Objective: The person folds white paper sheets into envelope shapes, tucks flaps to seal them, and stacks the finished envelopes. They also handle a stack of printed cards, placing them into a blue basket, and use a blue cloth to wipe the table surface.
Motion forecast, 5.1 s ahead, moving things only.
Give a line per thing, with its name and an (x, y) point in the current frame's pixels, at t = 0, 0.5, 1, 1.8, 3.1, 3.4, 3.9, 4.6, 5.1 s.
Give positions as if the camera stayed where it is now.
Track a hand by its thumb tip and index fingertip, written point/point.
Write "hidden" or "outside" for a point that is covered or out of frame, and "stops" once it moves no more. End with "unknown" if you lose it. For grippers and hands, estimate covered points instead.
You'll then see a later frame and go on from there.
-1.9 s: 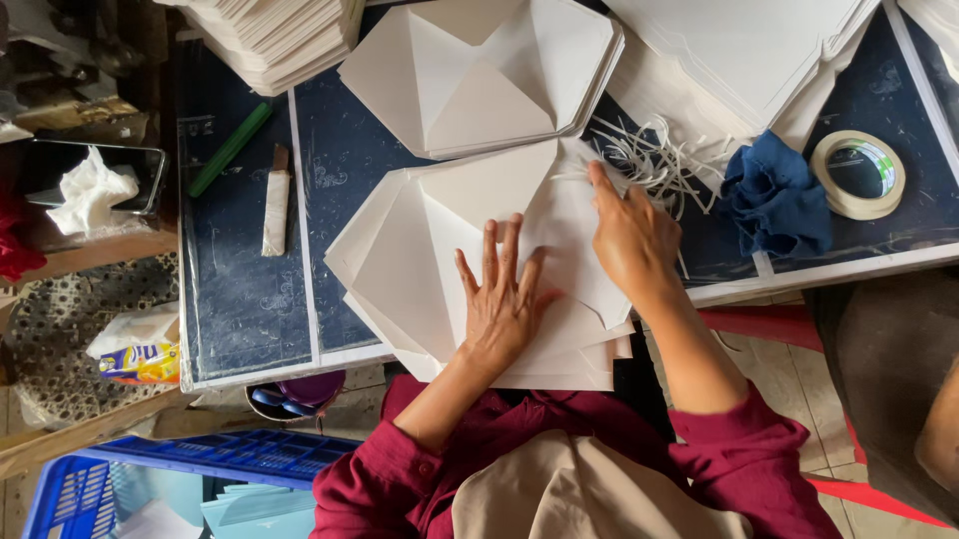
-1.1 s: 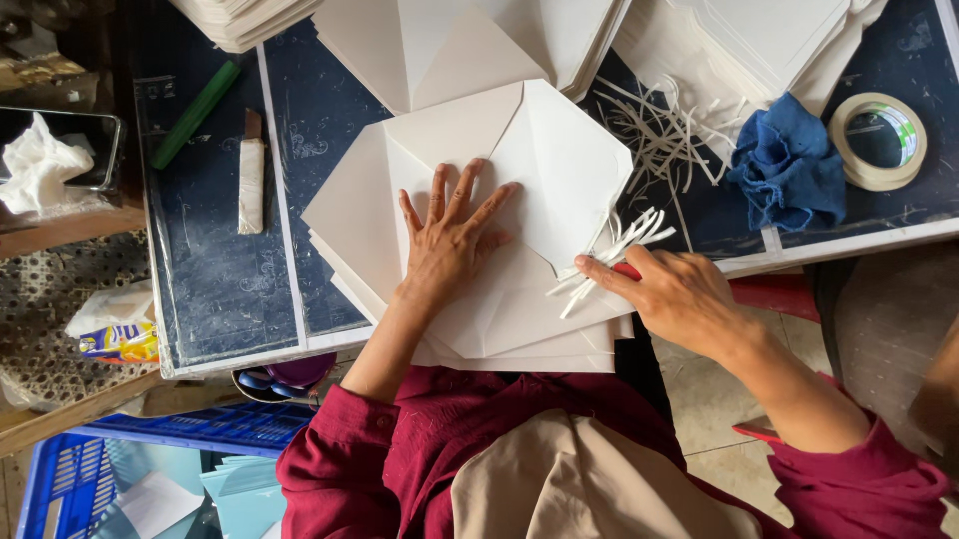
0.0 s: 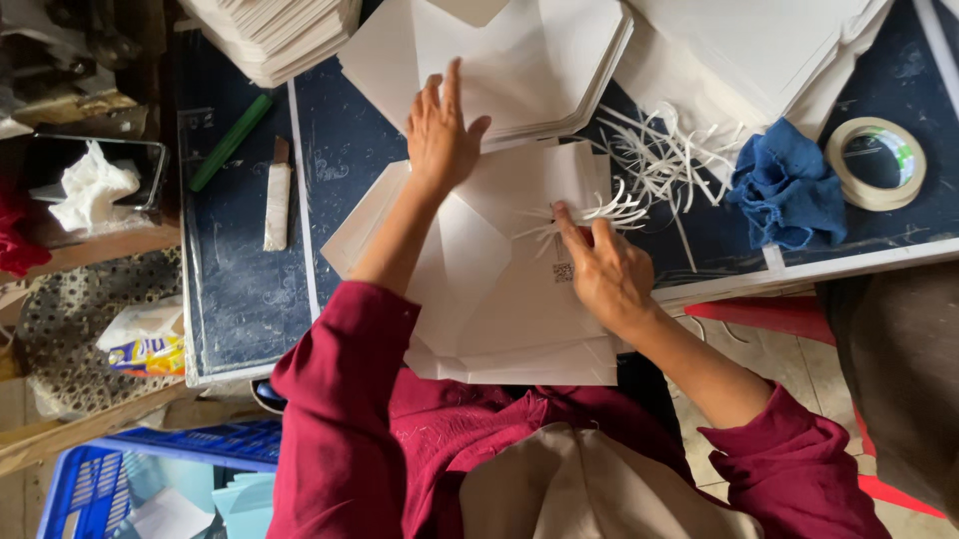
white paper envelope: (494, 258) (509, 313) hidden hidden hidden hidden hidden hidden hidden
white paper envelope: (482, 60) (497, 198) (487, 258) (473, 229) (489, 258) (492, 261) hidden hidden hidden
white paper envelope: hidden (481, 58) (481, 58) (481, 58) (481, 58) (472, 74) (499, 243) (502, 237) (486, 233)
bunch of white paper strips: (587, 216) (588, 192) (589, 168) (626, 163) (571, 217) (566, 217) (688, 157) (687, 101) (677, 114)
left hand: (486, 127)/(454, 66) (472, 268)/(496, 209) (564, 311)/(537, 240) (525, 271)/(508, 205) (488, 120)/(446, 54) (458, 106)/(469, 53) (530, 300)/(509, 274) (547, 292)/(540, 237) (532, 285)/(526, 234)
right hand: (589, 257)/(559, 216) (590, 234)/(578, 201) (603, 211)/(591, 167) (605, 220)/(593, 208) (582, 258)/(544, 218) (577, 259)/(547, 218) (664, 197)/(655, 152) (684, 140)/(668, 155) (677, 149)/(681, 106)

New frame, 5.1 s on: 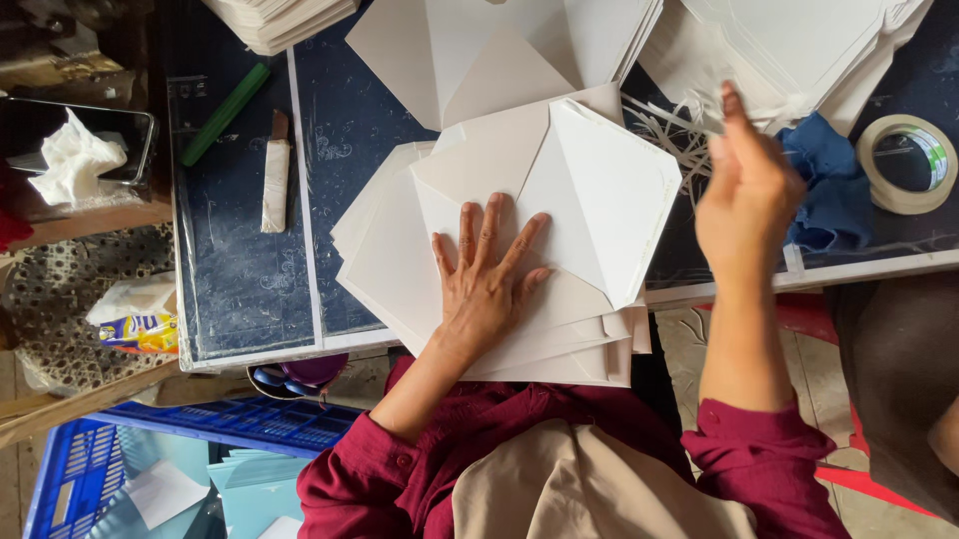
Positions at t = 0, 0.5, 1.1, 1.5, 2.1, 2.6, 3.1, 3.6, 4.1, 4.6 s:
red craft knife: hidden hidden (651, 286) (626, 253) (593, 211) hidden hidden hidden (652, 282) (694, 202)
white paper envelope: (502, 225) (500, 232) (497, 227) (532, 245) (514, 242) (530, 314) hidden hidden hidden hidden
white paper envelope: (502, 37) (502, 37) (502, 37) (502, 37) (502, 37) (518, 190) (505, 242) (496, 231) (497, 230) (507, 237)
bunch of white paper strips: (719, 105) (624, 118) (639, 278) (734, 176) (598, 196) (609, 175) (621, 151) (620, 236) (645, 278) (626, 160)
left hand: (546, 280)/(542, 227) (546, 278)/(546, 226) (525, 265)/(531, 215) (565, 296)/(571, 242) (510, 106)/(467, 37) (497, 246)/(511, 184) (576, 289)/(552, 232) (549, 272)/(540, 211) (551, 273)/(541, 211) (567, 278)/(549, 220)
right hand: (714, 144)/(726, 97) (622, 146)/(609, 113) (651, 301)/(604, 287) (693, 207)/(704, 164) (587, 234)/(566, 189) (602, 221)/(590, 184) (602, 191)/(594, 150) (627, 265)/(594, 242) (650, 299)/(607, 279) (627, 191)/(614, 159)

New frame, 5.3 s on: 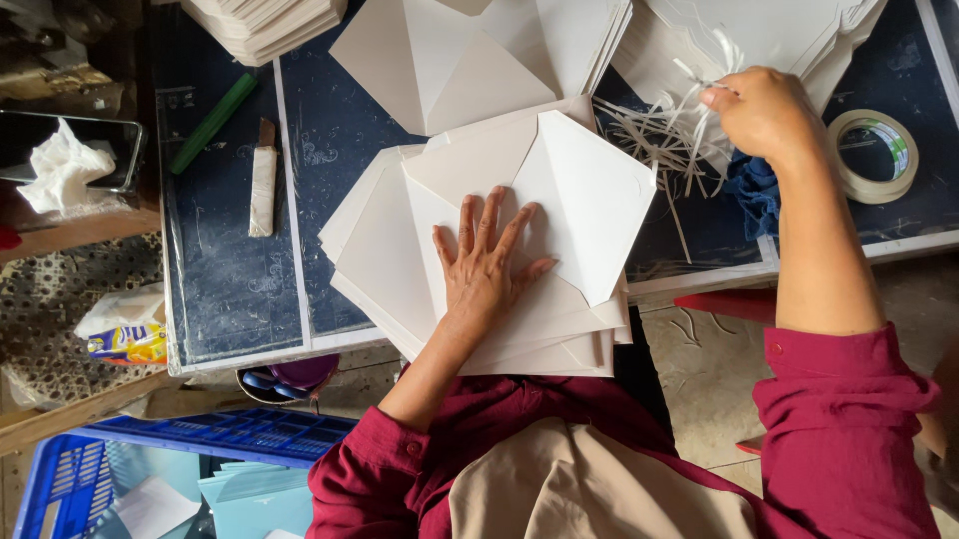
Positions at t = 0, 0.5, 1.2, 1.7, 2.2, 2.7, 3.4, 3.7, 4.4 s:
red craft knife: (721, 90) (719, 117) (740, 122) (691, 188) (576, 226) (582, 223) (596, 163) (610, 129) (630, 288)
white paper envelope: (491, 232) (488, 235) (490, 228) (503, 231) (497, 236) (512, 263) hidden hidden hidden
white paper envelope: (477, 40) (477, 40) (477, 40) (477, 40) (477, 40) (509, 126) (498, 230) (493, 234) (486, 223)
bunch of white paper strips: (707, 75) (672, 120) (679, 123) (679, 123) (679, 123) hidden hidden hidden hidden
left hand: (552, 272)/(530, 214) (552, 271)/(532, 214) (553, 272)/(531, 215) (567, 276)/(528, 205) (474, 130)/(451, 68) (486, 158)/(489, 91) (551, 291)/(546, 211) (550, 287)/(540, 213) (534, 268)/(522, 199)
right hand: (710, 98)/(714, 100) (679, 129)/(739, 150) (708, 126)/(764, 159) (648, 211)/(647, 179) (560, 307)/(544, 200) (559, 301)/(552, 209) (607, 196)/(594, 158) (622, 154)/(606, 118) (631, 292)/(598, 268)

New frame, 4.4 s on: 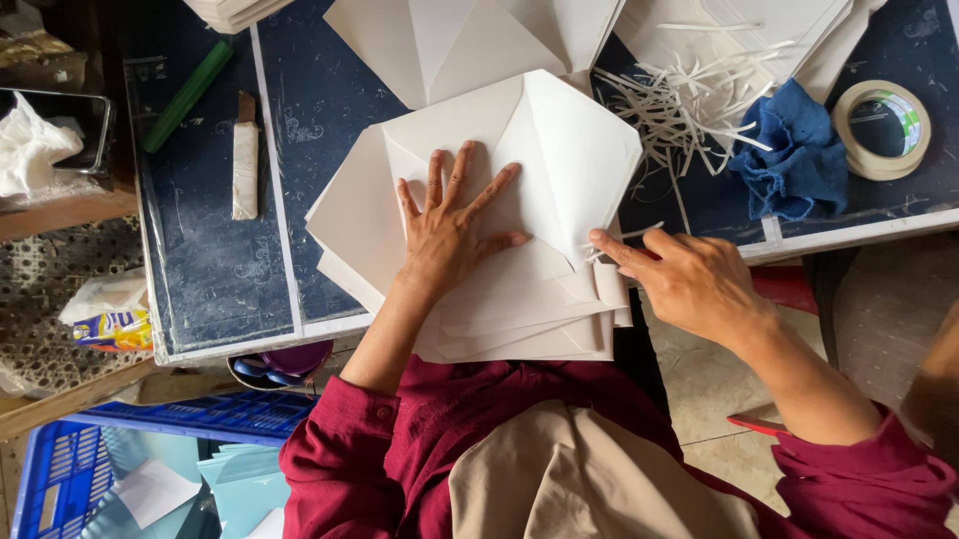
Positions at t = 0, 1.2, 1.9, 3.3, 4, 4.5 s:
red craft knife: (626, 269) hidden hidden hidden (636, 259) (627, 246)
white paper envelope: (477, 202) (520, 218) (500, 213) hidden hidden hidden
white paper envelope: (472, 27) (472, 27) outside (484, 187) stops
bunch of white paper strips: (614, 243) hidden (557, 169) hidden (630, 241) (618, 232)
left hand: (527, 250)/(514, 176) (580, 274)/(571, 197) (466, 4)/outside (535, 244)/(516, 173) (524, 238)/(510, 170) (525, 238)/(511, 171)
right hand: (627, 274)/(593, 249) (660, 191)/(661, 130) (573, 212)/(551, 170) (618, 195)/(590, 166) (624, 281)/(588, 259) (620, 264)/(585, 245)

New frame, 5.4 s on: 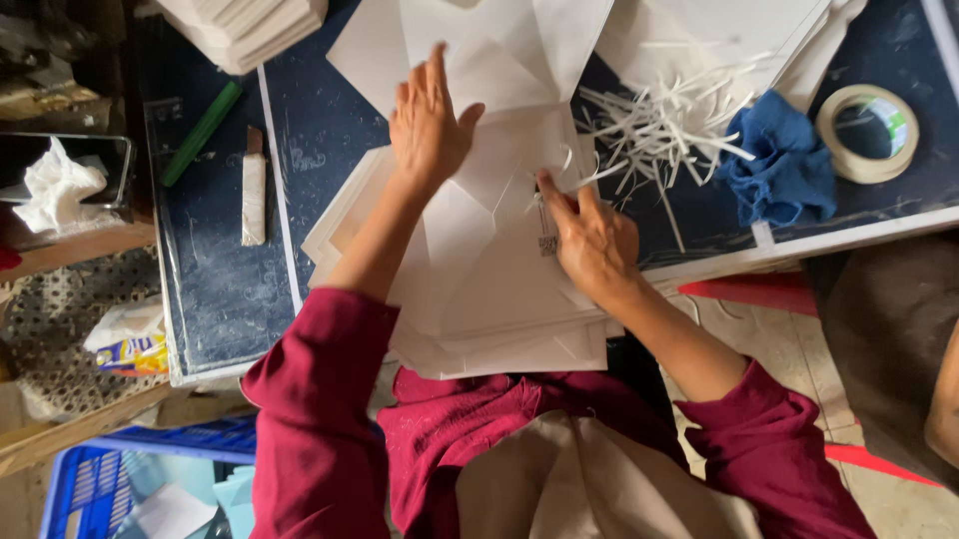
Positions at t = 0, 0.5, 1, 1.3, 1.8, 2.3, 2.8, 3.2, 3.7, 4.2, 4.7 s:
red craft knife: (569, 204) hidden hidden hidden hidden (634, 257) hidden hidden hidden hidden hidden
white paper envelope: (487, 225) (500, 276) hidden hidden hidden hidden hidden hidden hidden hidden hidden
white paper envelope: (472, 42) (494, 152) (466, 229) (460, 234) (462, 237) (467, 217) (473, 223) (510, 227) (497, 233) hidden hidden
white paper envelope: hidden (459, 52) (459, 52) (459, 52) (459, 52) (459, 52) (459, 52) (459, 52) (471, 47) (476, 203) (465, 217)
bunch of white paper strips: (566, 180) (573, 166) (581, 150) (588, 172) (600, 208) (612, 245) (650, 168) (611, 139) (575, 164) (581, 148) (589, 129)
left hand: (480, 116)/(441, 51) (475, 193)/(489, 139) (553, 294)/(533, 222) (554, 284)/(534, 223) (553, 284)/(535, 222) (525, 277)/(522, 215) (526, 282)/(524, 218) (563, 299)/(573, 241) (464, 101)/(451, 67) (470, 284)/(490, 238) (542, 258)/(537, 206)
right hand: (573, 227)/(543, 183) (576, 239)/(568, 221) (573, 191)/(559, 152) (565, 148)/(547, 126) (548, 140)/(534, 114) (631, 269)/(592, 262) (653, 209)/(619, 184) (593, 190)/(581, 149) (574, 216)/(548, 171) (570, 197)/(556, 155) (584, 168)/(570, 132)

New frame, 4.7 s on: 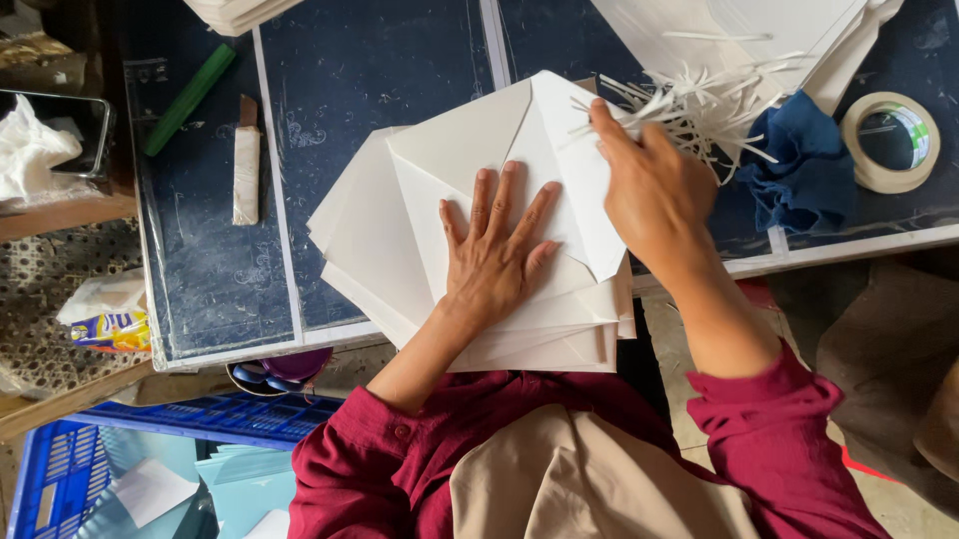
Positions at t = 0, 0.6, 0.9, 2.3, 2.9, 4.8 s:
red craft knife: hidden hidden (665, 275) (676, 154) stops
white paper envelope: (482, 207) (473, 211) (479, 203) (483, 210) (484, 212) (464, 275)
bunch of white paper strips: (617, 117) (611, 179) (644, 258) (681, 111) (681, 111) hidden
left hand: (557, 252)/(553, 195) (552, 252)/(552, 197) (552, 254)/(557, 199) (553, 255)/(537, 190) (557, 271)/(543, 193) (690, 254)/(653, 36)
right hand: (608, 158)/(595, 118) (611, 219)/(576, 203) (665, 287)/(619, 272) (701, 121)/(695, 127) (529, 235)/(522, 177) unknown

